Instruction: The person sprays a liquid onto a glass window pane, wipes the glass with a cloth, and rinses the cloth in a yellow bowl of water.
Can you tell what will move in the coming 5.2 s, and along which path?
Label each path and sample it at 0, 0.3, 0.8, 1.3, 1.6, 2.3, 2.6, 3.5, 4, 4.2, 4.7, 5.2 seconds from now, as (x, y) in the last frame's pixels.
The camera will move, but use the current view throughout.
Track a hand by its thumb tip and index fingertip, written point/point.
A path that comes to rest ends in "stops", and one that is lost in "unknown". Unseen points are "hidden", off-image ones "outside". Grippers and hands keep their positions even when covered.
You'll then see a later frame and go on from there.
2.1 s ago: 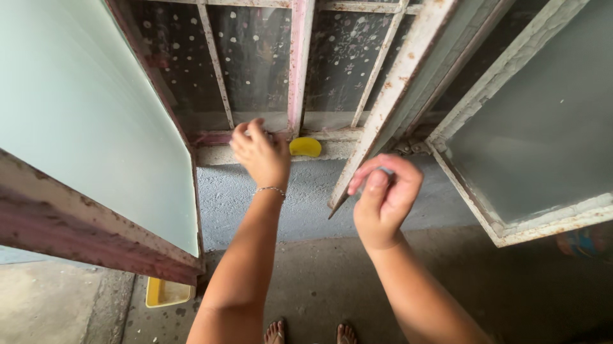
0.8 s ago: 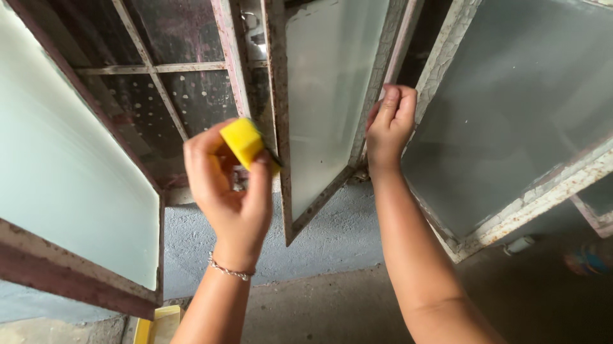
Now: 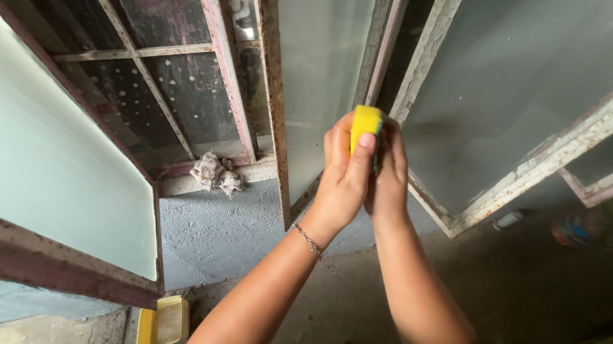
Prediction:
yellow and green sponge: (367, 128) (366, 123) (292, 135) (289, 157) (292, 37) (286, 162) (291, 41) (327, 91) (317, 164) (312, 69) (321, 148) (345, 132)
small spray bottle with gray-blue top: hidden hidden (248, 135) (245, 132) (247, 120) (251, 129) (252, 128) (254, 133) (266, 134) (271, 134) (286, 144) (288, 150)
frosted window sash with rusty frame: (318, 86) (318, 86) (318, 86) (297, 86) (287, 86) (305, 85) (293, 88) (307, 93) (309, 95) (295, 90) (292, 91) (300, 94)
left hand: (367, 140)/(362, 114) (370, 138)/(344, 98) (275, 124)/(235, 95) (265, 121)/(249, 101) (268, 112)/(254, 96) (269, 114)/(258, 93) (270, 119)/(258, 102) (272, 120)/(260, 107) (279, 119)/(279, 100) (278, 129)/(269, 104) (299, 135)/(289, 127) (300, 141)/(294, 127)
right hand: (385, 135)/(371, 118) (391, 128)/(374, 111) (304, 158)/(301, 154) (301, 157)/(302, 159) (307, 68)/(308, 74) (301, 165)/(298, 163) (314, 70)/(310, 67) (337, 90)/(332, 95) (322, 159)/(325, 156) (319, 79)/(319, 78) (317, 153)/(324, 151) (342, 137)/(346, 133)

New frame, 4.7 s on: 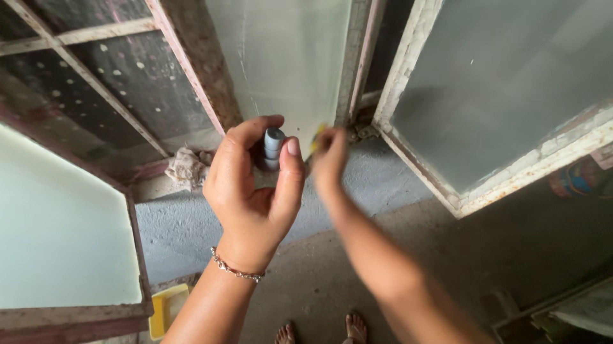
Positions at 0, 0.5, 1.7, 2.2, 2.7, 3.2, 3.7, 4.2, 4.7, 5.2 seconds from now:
yellow and green sponge: (319, 140) (346, 117) hidden (331, 28) (370, 108) (384, 115) (389, 98) (382, 97) stops
small spray bottle with gray-blue top: (271, 153) (276, 158) (263, 150) (305, 93) (355, 89) (377, 90) (387, 73) (375, 75) (383, 74) (384, 74)
frosted window sash with rusty frame: (283, 57) (292, 61) (267, 30) (288, 9) stops
left hand: (290, 139)/(275, 128) (292, 145)/(283, 125) (276, 131)/(273, 150) (271, 79)/(318, 80) (344, 73)/(345, 90) (337, 60)/(366, 88) (375, 78)/(365, 62) (374, 87)/(360, 62) (379, 86)/(366, 59) (381, 87)/(372, 60)
right hand: (314, 135)/(322, 133) (343, 115)/(348, 111) (282, 137)/(280, 127) (333, 24)/(339, 14) (388, 67)/(364, 73) (408, 56)/(350, 76) (411, 38)/(382, 57) (399, 40)/(374, 58) (400, 41)/(366, 60) (410, 42)/(371, 52)

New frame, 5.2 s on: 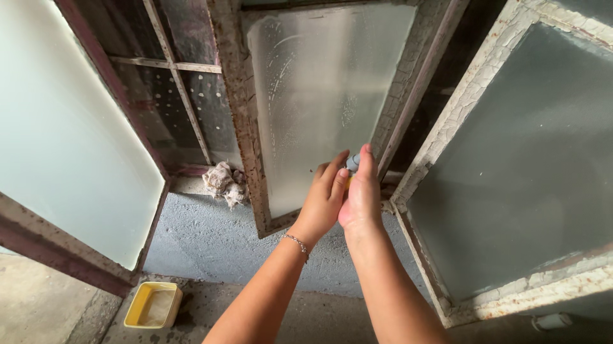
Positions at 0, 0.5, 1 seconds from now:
yellow and green sponge: (350, 180) (338, 179) (269, 103)
small spray bottle with gray-blue top: (351, 164) (315, 173) (205, 153)
frosted window sash with rusty frame: (319, 105) (319, 105) (318, 78)
left hand: (345, 173)/(346, 153) (320, 180)/(307, 163) (219, 143)/(202, 143)
right hand: (372, 147)/(351, 147) (343, 171)/(336, 155) (281, 110)/(281, 102)

